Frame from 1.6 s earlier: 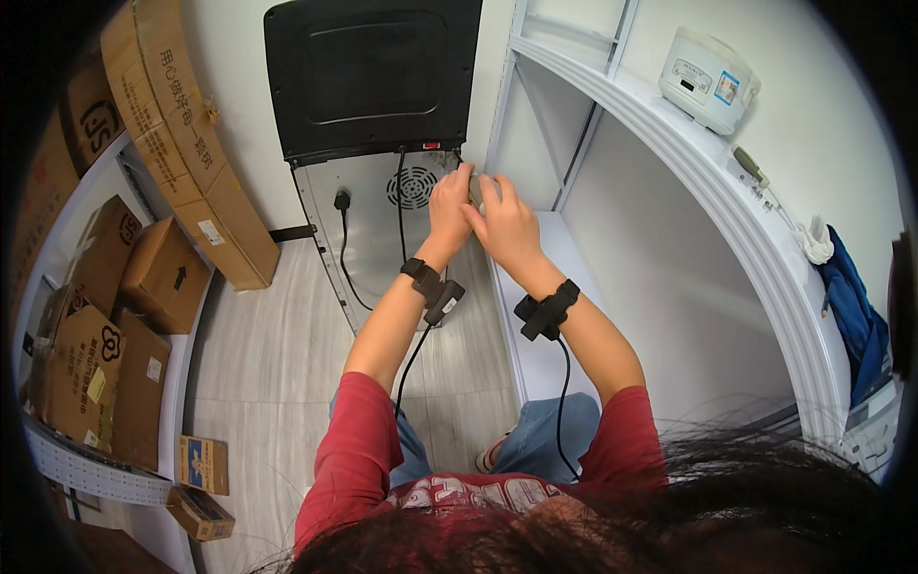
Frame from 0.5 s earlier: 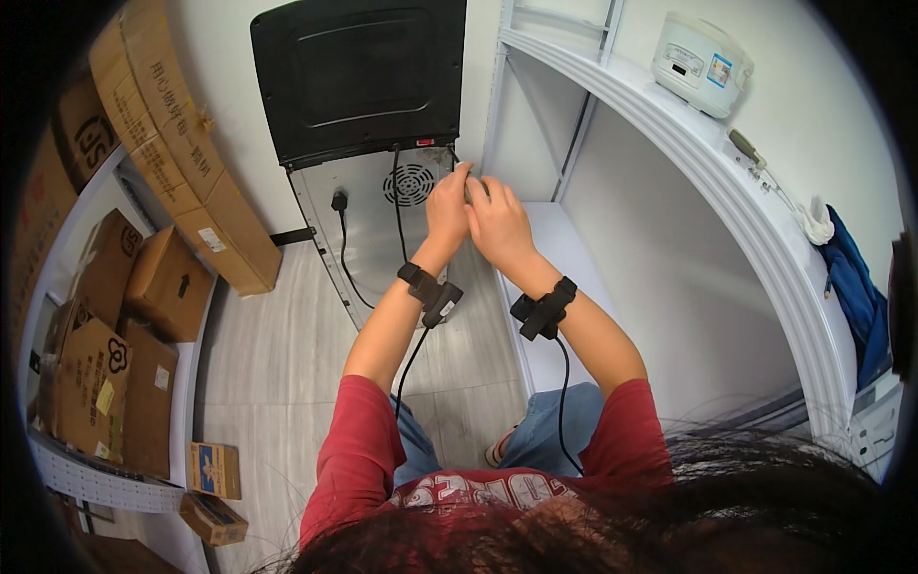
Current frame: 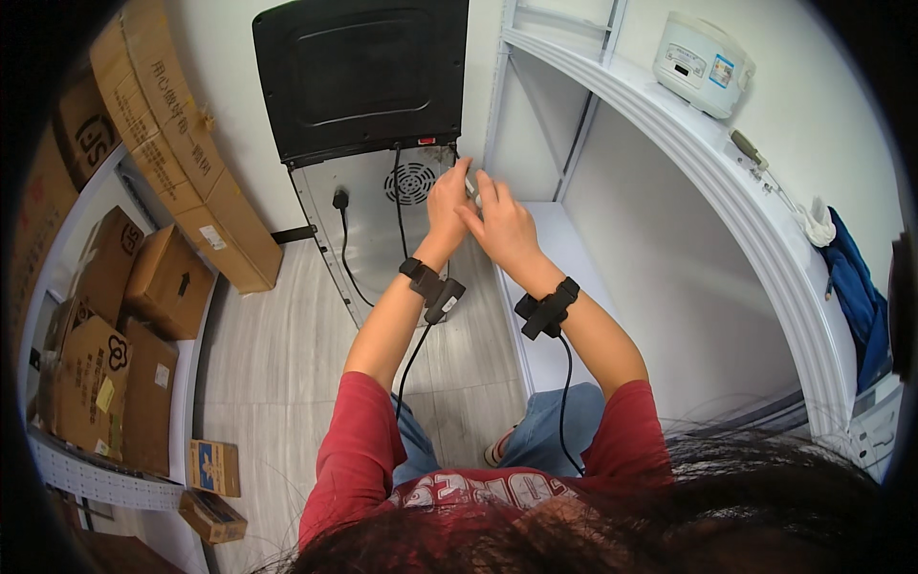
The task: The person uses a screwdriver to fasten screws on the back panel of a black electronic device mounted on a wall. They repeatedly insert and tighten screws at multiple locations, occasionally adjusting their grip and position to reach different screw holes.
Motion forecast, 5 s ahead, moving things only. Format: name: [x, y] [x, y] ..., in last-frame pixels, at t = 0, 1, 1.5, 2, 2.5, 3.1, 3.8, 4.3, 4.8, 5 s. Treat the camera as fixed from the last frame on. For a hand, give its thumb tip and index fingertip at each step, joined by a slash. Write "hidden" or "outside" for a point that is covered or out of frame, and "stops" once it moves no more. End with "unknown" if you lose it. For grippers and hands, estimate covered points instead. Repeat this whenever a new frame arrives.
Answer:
gray and white handled screwdriver: [469, 184] [482, 178] [487, 227] [489, 248] [501, 238] [483, 187] [477, 185] stops
left hand: [480, 184]/[469, 159] [482, 208]/[488, 174] [461, 167]/[444, 155] [458, 167]/[452, 175] [438, 187]/[439, 189] [479, 184]/[480, 204] [473, 183]/[476, 199] stops
right hand: [469, 202]/[481, 172] [484, 233]/[502, 199] [492, 272]/[504, 242] [503, 289]/[506, 264] [505, 281]/[515, 262] [487, 231]/[498, 196] [484, 226]/[492, 193] stops

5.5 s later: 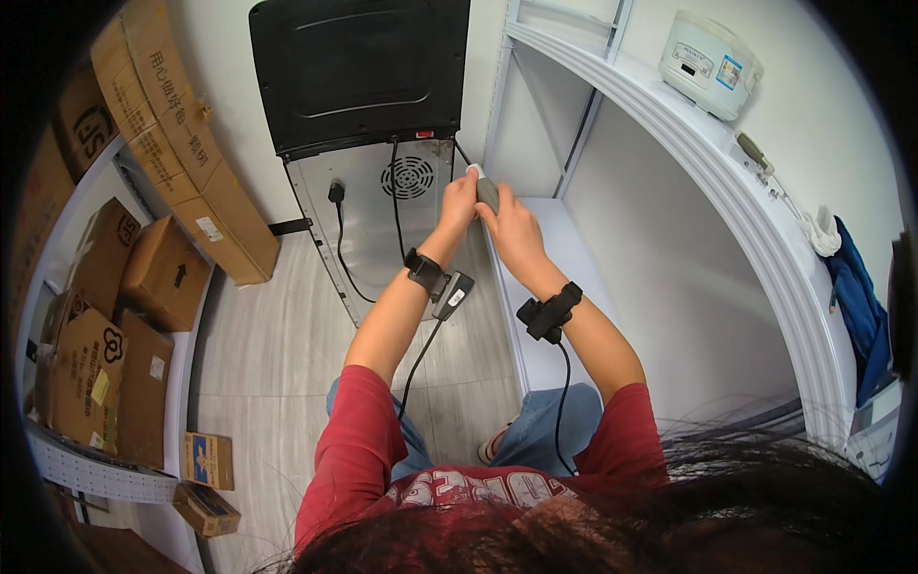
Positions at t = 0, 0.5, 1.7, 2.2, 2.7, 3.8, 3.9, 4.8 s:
left hand: [474, 166]/[484, 187] [484, 190]/[483, 163] [479, 186]/[481, 162] [483, 185]/[483, 161] [474, 192]/[479, 164] [473, 188]/[475, 170] [473, 187]/[475, 169] [482, 180]/[486, 156]
right hand: [484, 208]/[500, 187] [478, 204]/[488, 178] [479, 200]/[493, 171] [482, 206]/[491, 176] [486, 216]/[493, 184] [486, 217]/[493, 187] [486, 217]/[493, 187] [485, 195]/[489, 171]

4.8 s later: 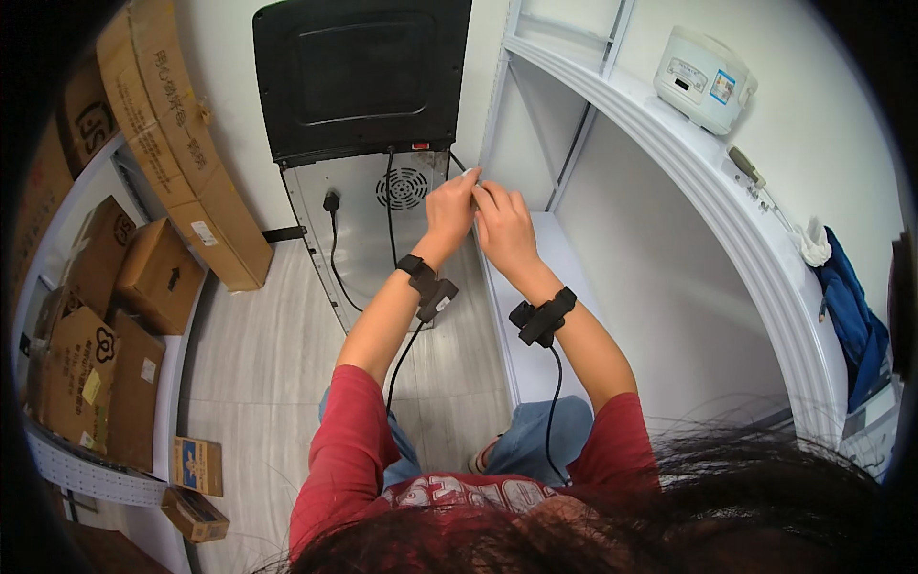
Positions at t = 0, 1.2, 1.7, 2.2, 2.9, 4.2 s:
gray and white handled screwdriver: [473, 178] [473, 186] [480, 196] [477, 193] stops
right hand: [477, 209]/[482, 185] [478, 216]/[488, 187] [488, 229]/[494, 196] [483, 224]/[487, 197] [475, 218]/[484, 193] [486, 219]/[489, 193]

